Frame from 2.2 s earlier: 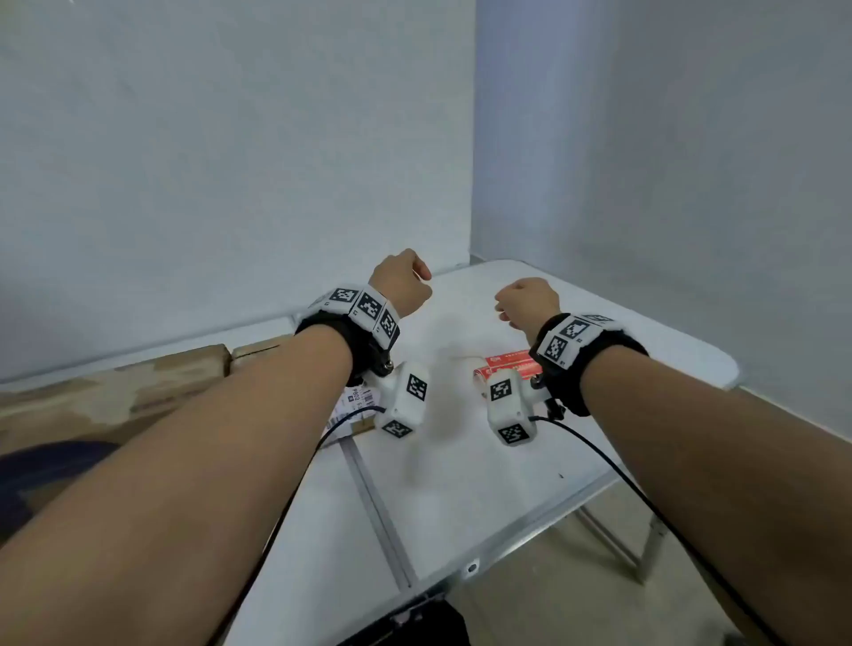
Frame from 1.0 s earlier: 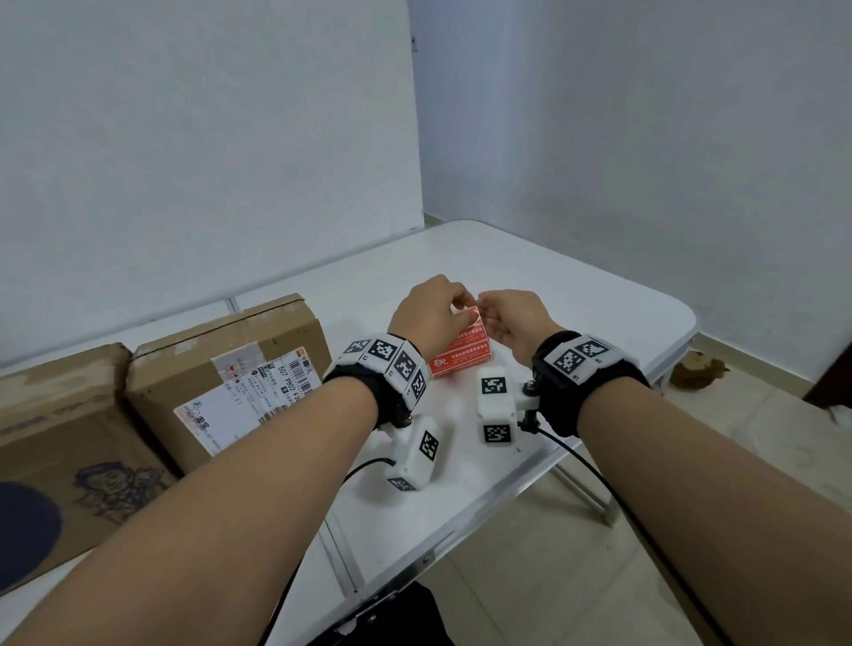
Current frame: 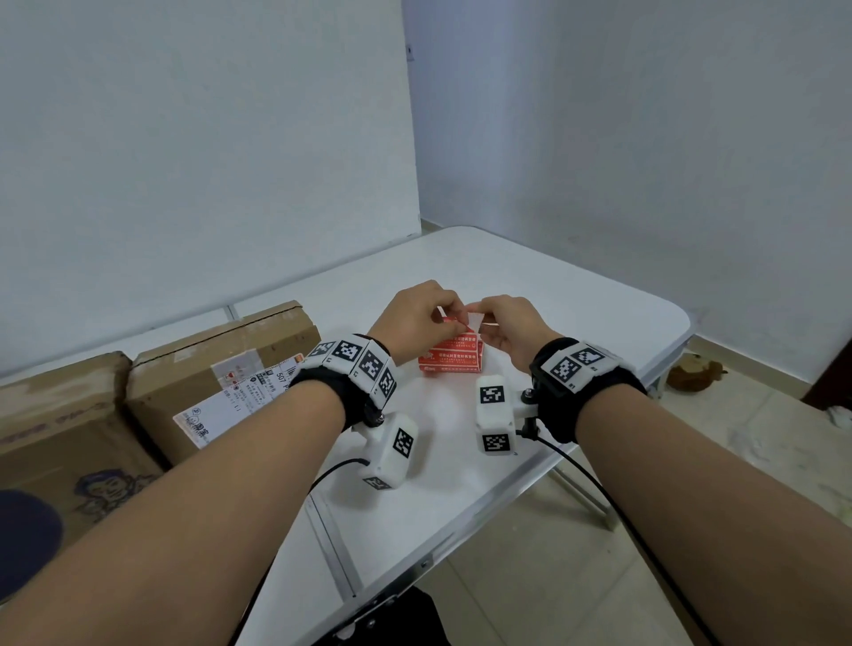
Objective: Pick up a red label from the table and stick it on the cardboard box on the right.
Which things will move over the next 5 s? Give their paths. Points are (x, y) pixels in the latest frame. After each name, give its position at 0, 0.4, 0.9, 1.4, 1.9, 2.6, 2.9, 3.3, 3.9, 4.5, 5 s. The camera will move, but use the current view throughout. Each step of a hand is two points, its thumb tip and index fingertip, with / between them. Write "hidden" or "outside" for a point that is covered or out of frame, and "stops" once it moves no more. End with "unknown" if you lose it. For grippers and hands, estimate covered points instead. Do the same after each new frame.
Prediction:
roll of red labels: (451, 354) (441, 369) stops
red label: hidden (414, 287) (339, 276) (276, 294) (228, 277) (225, 320) (220, 327) (211, 329) (215, 336) (218, 344) (222, 345)
left hand: (463, 327)/(464, 324) (410, 264)/(408, 262) (320, 251)/(326, 250) (258, 268)/(269, 262) (174, 333)/(202, 330) (177, 367)/(190, 346) (219, 372)/(196, 348) (208, 361)/(205, 357) (209, 367)/(213, 365) stops
right hand: (474, 312)/(467, 311) (492, 320)/(472, 304) (351, 257)/(350, 259) (288, 278)/(286, 283) (239, 268)/(238, 278) (234, 308)/(231, 319) (227, 312)/(231, 324) (228, 320)/(227, 328) (228, 327)/(234, 330) (229, 341)/(232, 339) (223, 336)/(228, 312)

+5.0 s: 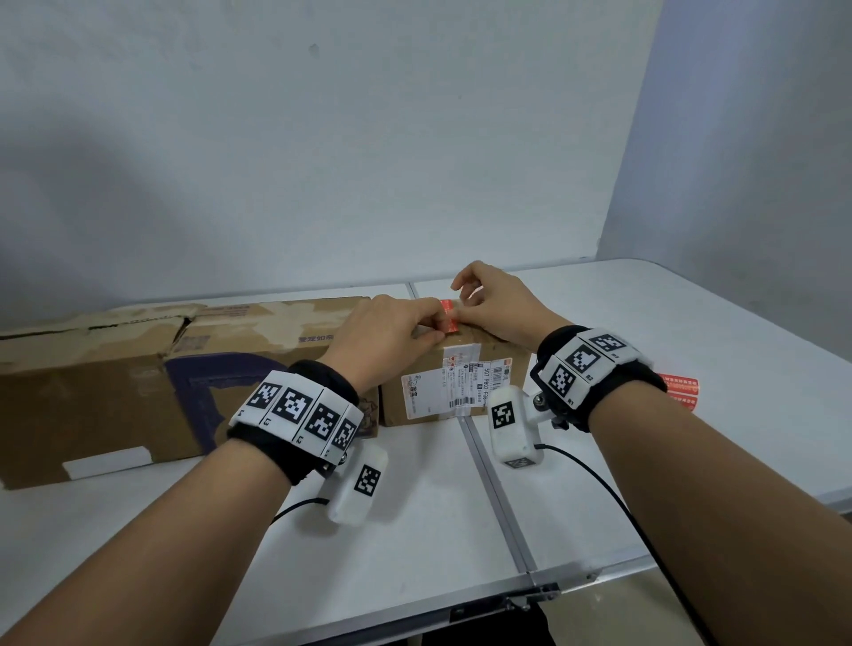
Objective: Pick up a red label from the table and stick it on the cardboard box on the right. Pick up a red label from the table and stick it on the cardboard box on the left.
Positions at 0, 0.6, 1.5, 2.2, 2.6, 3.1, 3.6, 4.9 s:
left hand: (443, 330)/(443, 327) (436, 329)/(433, 325) (434, 316)/(443, 308) (434, 312)/(439, 306) (429, 319)/(439, 309) (432, 320)/(443, 314) (427, 342)/(454, 335) (528, 291)/(544, 300)
right hand: (448, 309)/(453, 290) (444, 305)/(456, 288) (466, 303)/(452, 290) (467, 315)/(445, 316) (475, 328)/(451, 332) (491, 338)/(460, 340) (487, 336)/(459, 328) (651, 326)/(634, 299)

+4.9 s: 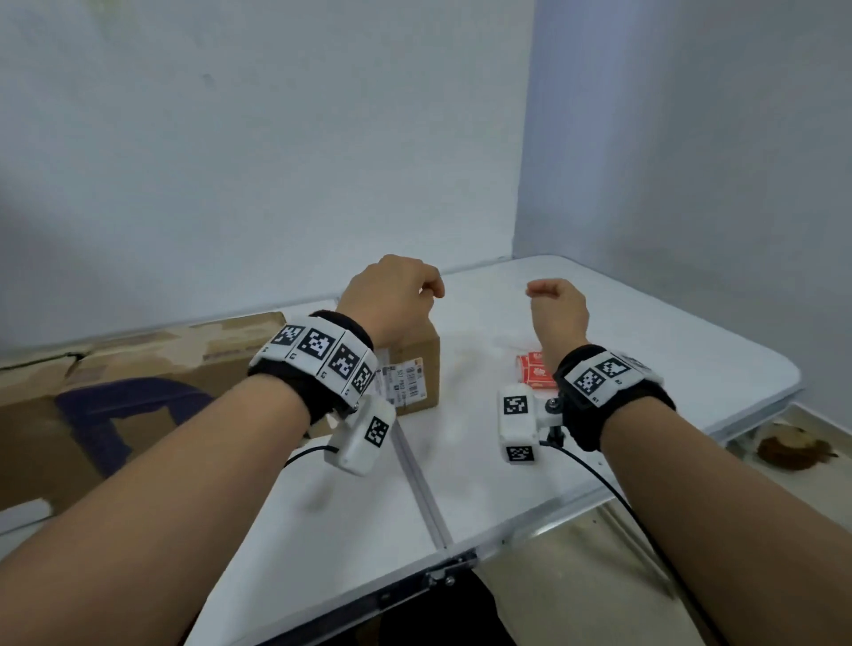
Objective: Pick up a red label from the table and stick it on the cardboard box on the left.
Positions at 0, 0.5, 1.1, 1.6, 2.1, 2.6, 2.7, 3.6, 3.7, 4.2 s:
roll of red labels: (535, 370) (535, 370) (557, 361) (561, 362) (552, 367) (549, 371) (551, 371) (539, 375) stops
red label: hidden hidden hidden hidden hidden hidden hidden (495, 289) (483, 289) (431, 284)
left hand: (424, 287)/(442, 294) (508, 308)/(524, 316) (564, 341)/(564, 334) (567, 336)/(571, 334) (562, 342)/(564, 338) (556, 348)/(558, 348) (555, 349)/(557, 348) (494, 266)/(496, 265) (479, 264)/(484, 263) (422, 259)/(428, 258)
right hand: (542, 307)/(526, 285) (577, 335)/(582, 329) (572, 332)/(572, 328) (577, 341)/(588, 330) (572, 341)/(572, 328) (565, 349)/(565, 337) (567, 351)/(561, 339) (517, 291)/(512, 290) (504, 283)/(496, 286) (445, 277)/(440, 281)

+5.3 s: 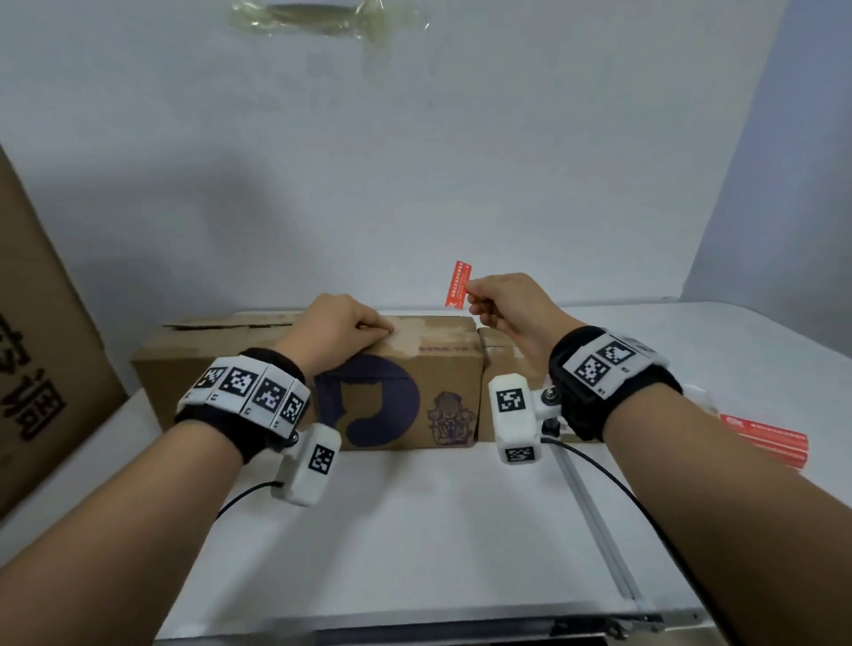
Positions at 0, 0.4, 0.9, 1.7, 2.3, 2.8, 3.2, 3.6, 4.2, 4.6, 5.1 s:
red label: (458, 285) (410, 296) (404, 310) (402, 321) (404, 326) stops
left hand: (386, 328)/(391, 326) (387, 333)/(396, 330) (400, 338)/(393, 318) (390, 340)/(399, 329) (391, 342)/(400, 334) (390, 342)/(400, 335) (388, 333)/(398, 319) (364, 331)/(398, 330) (375, 329)/(402, 316) stops
right hand: (468, 287)/(465, 294) (416, 294)/(415, 303) (411, 306)/(414, 316) (408, 322)/(410, 324) (410, 328)/(413, 329) (403, 329)/(421, 312) (409, 313)/(421, 306) (437, 310)/(430, 308) (437, 312)/(425, 310) (437, 313)/(416, 318) (427, 336)/(404, 343)

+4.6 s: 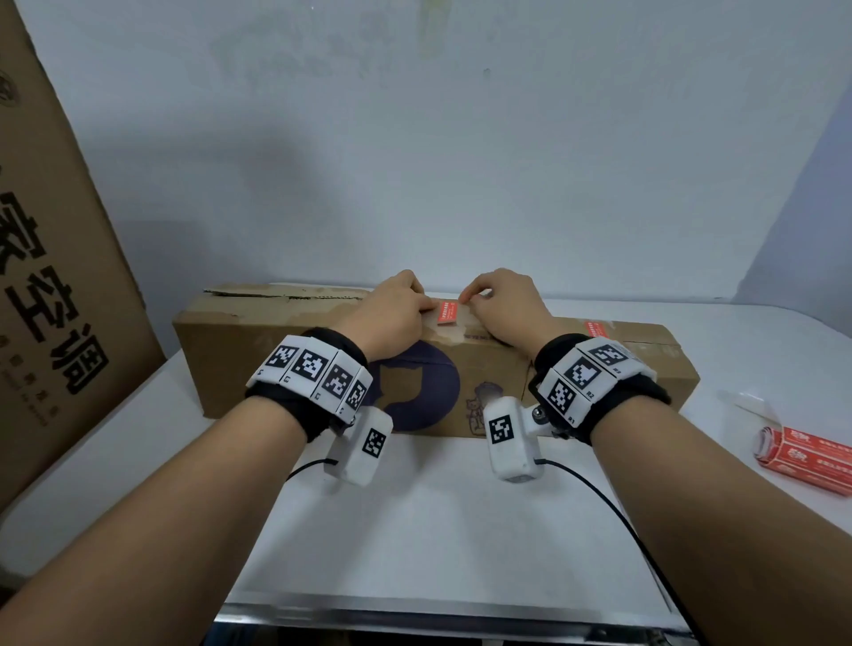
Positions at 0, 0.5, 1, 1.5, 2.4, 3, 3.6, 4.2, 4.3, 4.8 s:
roll of red labels: (807, 459) (807, 459) (807, 459) (807, 459) (807, 459) (807, 459) (807, 459) (807, 459) (824, 464) (833, 460)
left hand: (419, 304)/(438, 302) (414, 306)/(434, 307) (416, 310)/(436, 312) (415, 313)/(443, 313) (398, 326)/(436, 328) (414, 263)/(451, 276) (721, 308)/(755, 336) (823, 409)/(844, 419) (838, 424)/(849, 426) outside
right hand: (483, 297)/(460, 301) (473, 320)/(447, 327) (478, 329)/(445, 330) (488, 332)/(462, 338) (490, 332)/(467, 336) (567, 290)/(533, 282) (840, 386)/(801, 358) outside outside outside

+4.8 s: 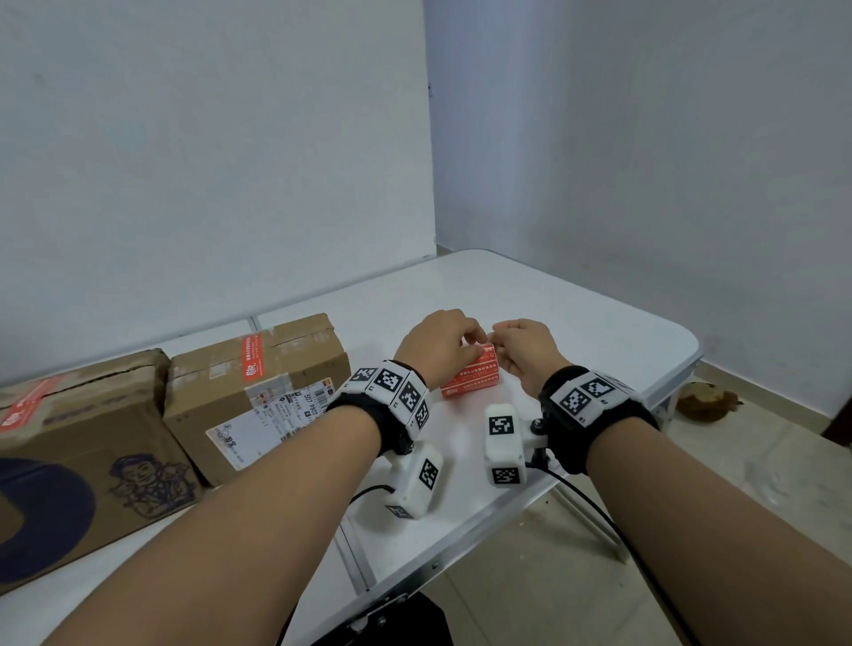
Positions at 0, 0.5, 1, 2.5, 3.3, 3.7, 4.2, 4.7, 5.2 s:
roll of red labels: (471, 374) (470, 375) (472, 377) (451, 382) (451, 382) (451, 382) hidden hidden hidden
red label: hidden hidden hidden (381, 297) (322, 308) (108, 281) outside outside outside
left hand: (480, 344)/(483, 341) (478, 347)/(484, 345) (478, 350)/(486, 349) (364, 289)/(375, 275) (254, 288)/(277, 268) outside outside outside outside
right hand: (492, 341)/(492, 331) (491, 342)/(490, 334) (492, 344)/(491, 334) (403, 290)/(401, 293) (335, 305)/(331, 312) (126, 288)/(125, 296) outside outside outside

